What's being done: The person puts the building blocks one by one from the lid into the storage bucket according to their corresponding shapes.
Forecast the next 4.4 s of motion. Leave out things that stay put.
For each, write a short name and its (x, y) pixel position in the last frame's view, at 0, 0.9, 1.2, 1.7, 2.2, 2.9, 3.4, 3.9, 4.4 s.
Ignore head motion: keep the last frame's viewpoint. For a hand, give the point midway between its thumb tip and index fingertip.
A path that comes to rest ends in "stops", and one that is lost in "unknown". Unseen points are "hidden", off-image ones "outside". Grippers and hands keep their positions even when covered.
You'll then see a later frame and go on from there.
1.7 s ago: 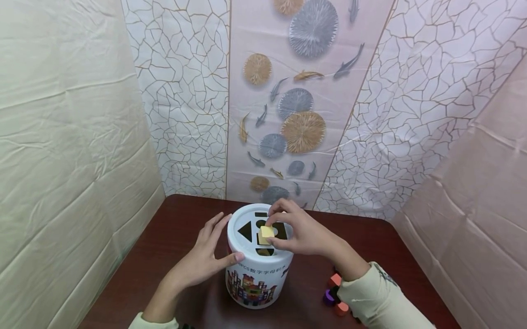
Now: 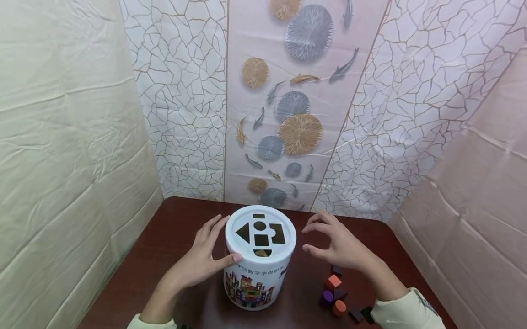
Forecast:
right hand: (308, 240) (333, 250) (341, 253) (348, 261) (347, 275) (338, 288) (334, 282) stops

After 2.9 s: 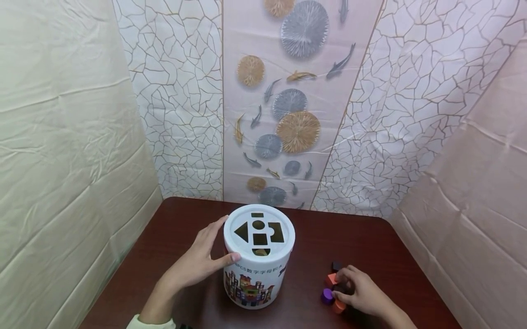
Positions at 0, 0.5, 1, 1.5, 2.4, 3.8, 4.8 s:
orange cube block: (332, 280) (332, 279) (331, 278) (331, 278) (332, 264) (314, 245) (297, 236)
right hand: (338, 286) (334, 280) (334, 278) (334, 277) (339, 263) (322, 243) (306, 234)

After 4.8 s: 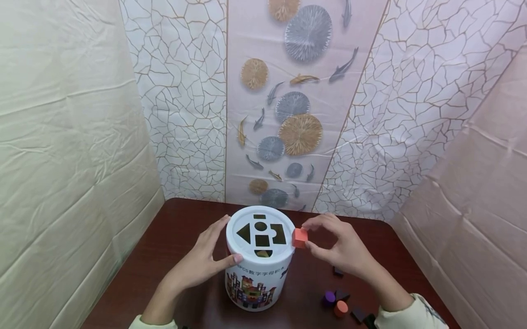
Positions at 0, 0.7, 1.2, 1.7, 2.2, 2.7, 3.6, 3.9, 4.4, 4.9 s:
orange cube block: (300, 238) (283, 234) (272, 234) (266, 235) (263, 237) hidden hidden hidden hidden hidden
right hand: (308, 236) (292, 231) (281, 231) (277, 232) (273, 234) (272, 232) (286, 234) (296, 235) (310, 239) (323, 246)

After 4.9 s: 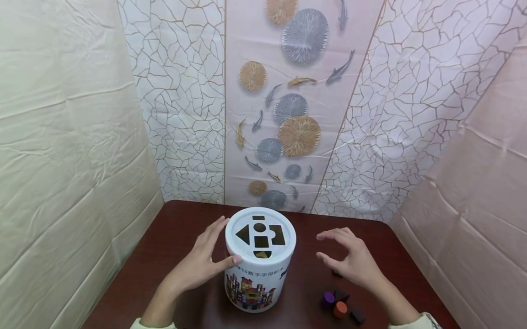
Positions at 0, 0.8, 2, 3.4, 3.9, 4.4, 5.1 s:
purple cylinder block: (328, 299) (328, 299) (328, 299) (328, 293) (327, 285) (327, 271) (323, 263)
right hand: (321, 246) (335, 259) (329, 298) (331, 290) (330, 281) (331, 267) (326, 259)

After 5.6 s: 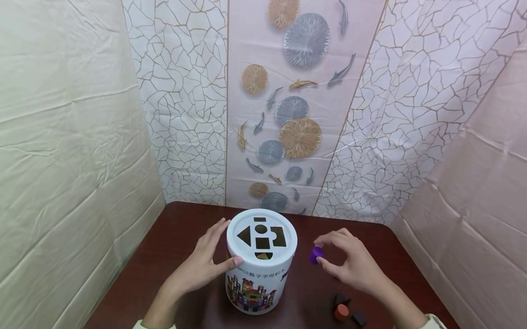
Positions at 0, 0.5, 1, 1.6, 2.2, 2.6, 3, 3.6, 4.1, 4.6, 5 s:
purple cylinder block: (316, 255) (308, 247) (295, 243) (280, 239) (271, 238) (266, 236) (263, 227) (261, 226) hidden hidden hidden
right hand: (320, 252) (311, 244) (299, 239) (284, 235) (275, 235) (271, 232) (267, 223) (266, 222) (268, 222) (292, 226) (312, 234)

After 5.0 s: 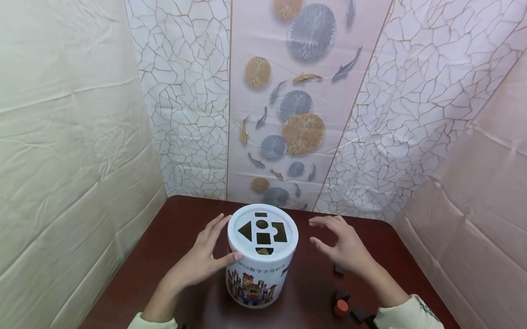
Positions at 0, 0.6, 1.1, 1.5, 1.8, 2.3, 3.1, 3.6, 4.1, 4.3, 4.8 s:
dark brown cube block: (339, 270) (339, 270) (339, 270) (339, 270) (339, 270) (339, 267) (340, 268) (333, 255) (319, 246) (313, 244) (300, 239)
right hand: (314, 231) (339, 246) (344, 253) (345, 261) (344, 265) (343, 269) (345, 265) (339, 251) (326, 241) (322, 238) (308, 234)

